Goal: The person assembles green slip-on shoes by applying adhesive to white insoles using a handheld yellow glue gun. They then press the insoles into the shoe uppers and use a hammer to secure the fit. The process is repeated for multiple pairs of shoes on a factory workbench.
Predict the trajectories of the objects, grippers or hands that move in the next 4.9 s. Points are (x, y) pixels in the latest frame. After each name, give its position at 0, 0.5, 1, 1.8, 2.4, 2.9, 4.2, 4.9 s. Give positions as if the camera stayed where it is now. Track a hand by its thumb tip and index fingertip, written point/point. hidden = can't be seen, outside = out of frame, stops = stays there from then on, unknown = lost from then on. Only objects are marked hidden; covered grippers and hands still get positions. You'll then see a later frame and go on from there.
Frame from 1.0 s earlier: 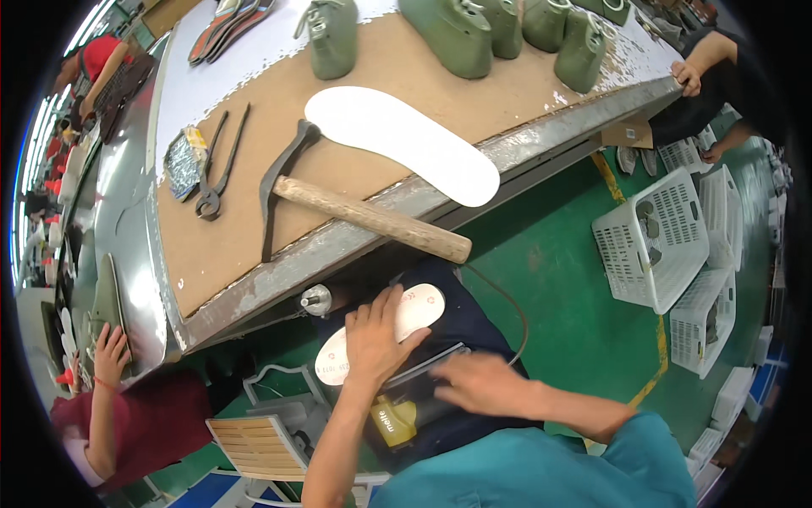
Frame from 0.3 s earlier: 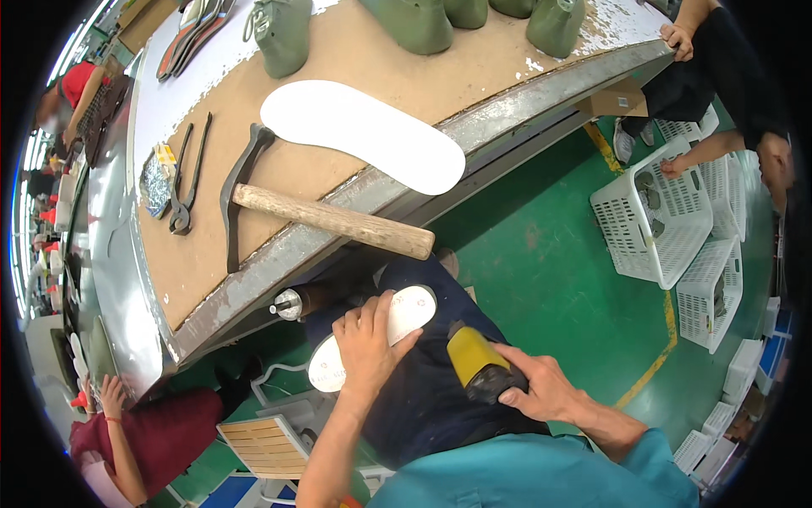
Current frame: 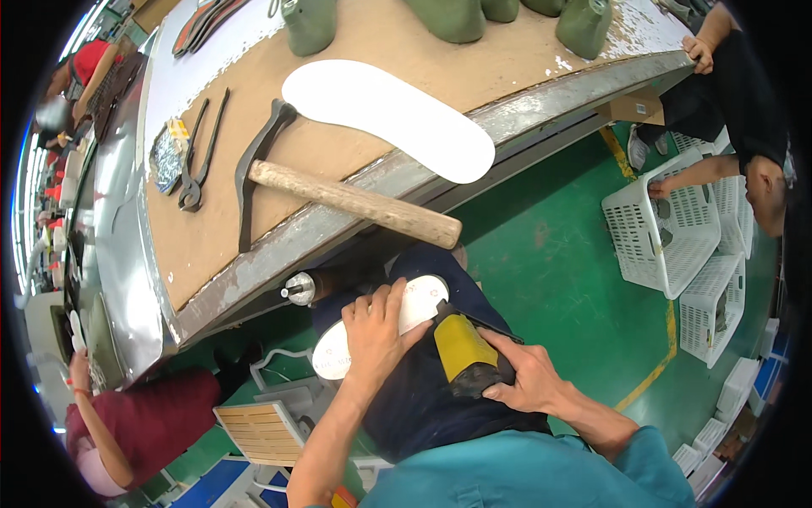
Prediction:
yellow and black pneumatic gun: (467, 353) (437, 351) (393, 371) (448, 360) (435, 382) (442, 376) stops
white insole: (392, 112) (392, 112) (392, 112) (392, 112) (392, 112) (369, 102) (538, 92) (308, 393)
green shoe last with laced upper: (308, 22) (308, 22) (308, 22) (308, 22) (308, 22) (308, 22) (331, 36) (275, 387)
left hand: (423, 324)/(402, 280) (398, 334)/(377, 292) (370, 363)/(323, 327) (428, 316)/(404, 262) (142, 348)/(128, 349) (195, 297)/(172, 280) (274, 59)/(288, 60) (356, 424)/(283, 413)
right hand: (475, 395)/(483, 328) (442, 394)/(450, 334) (393, 412)/(389, 357) (457, 402)/(459, 363) (454, 378)/(453, 356) (393, 147)/(418, 93) (535, 212)/(527, 139) (379, 356)/(322, 370)

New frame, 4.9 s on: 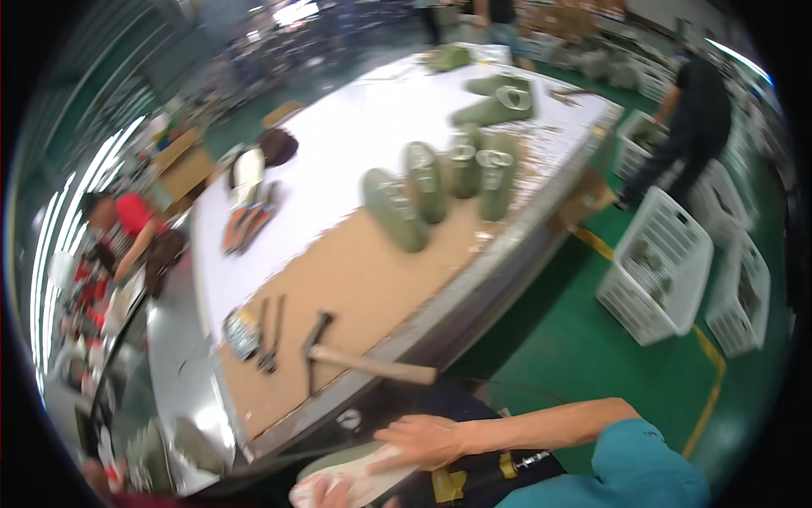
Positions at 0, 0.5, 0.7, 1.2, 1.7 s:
yellow and black pneumatic gun: (469, 479) (469, 479) (465, 477) (466, 478) (476, 454)
white insole: (358, 476) (396, 456) (405, 446) stops
green shoe last with laced upper: (337, 458) (429, 415) hidden hidden hidden
left hand: (392, 491)/(342, 476) (437, 450)/(409, 423) (442, 443)/(417, 415) (435, 450)/(411, 421) (438, 450)/(416, 420)
right hand: (409, 461)/(367, 468) (455, 432)/(442, 415) (474, 487)/(467, 472) (474, 494)/(465, 461) (480, 479)/(478, 433)

